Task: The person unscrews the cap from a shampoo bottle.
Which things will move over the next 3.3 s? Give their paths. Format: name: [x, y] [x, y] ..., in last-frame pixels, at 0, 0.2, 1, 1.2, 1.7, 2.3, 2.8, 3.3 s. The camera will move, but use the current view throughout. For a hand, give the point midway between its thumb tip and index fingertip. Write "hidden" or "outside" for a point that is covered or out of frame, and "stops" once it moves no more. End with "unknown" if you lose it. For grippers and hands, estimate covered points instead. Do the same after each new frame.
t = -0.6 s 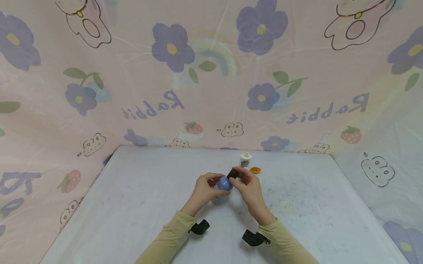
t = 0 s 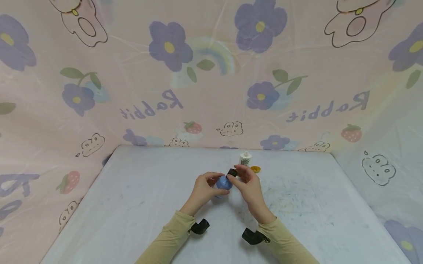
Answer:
blue shampoo bottle: [223, 186] [224, 185] [224, 185] [224, 186] [224, 185] [223, 185] [227, 187] [238, 190]
black bottle cap: [232, 173] [233, 174] [233, 174] [234, 174] [237, 171] [242, 176] [252, 182] [262, 190]
left hand: [228, 184] [229, 184] [229, 185] [229, 185] [228, 185] [227, 185] [232, 187] [242, 190]
right hand: [233, 172] [232, 174] [232, 174] [233, 174] [237, 171] [241, 176] [251, 181] [262, 190]

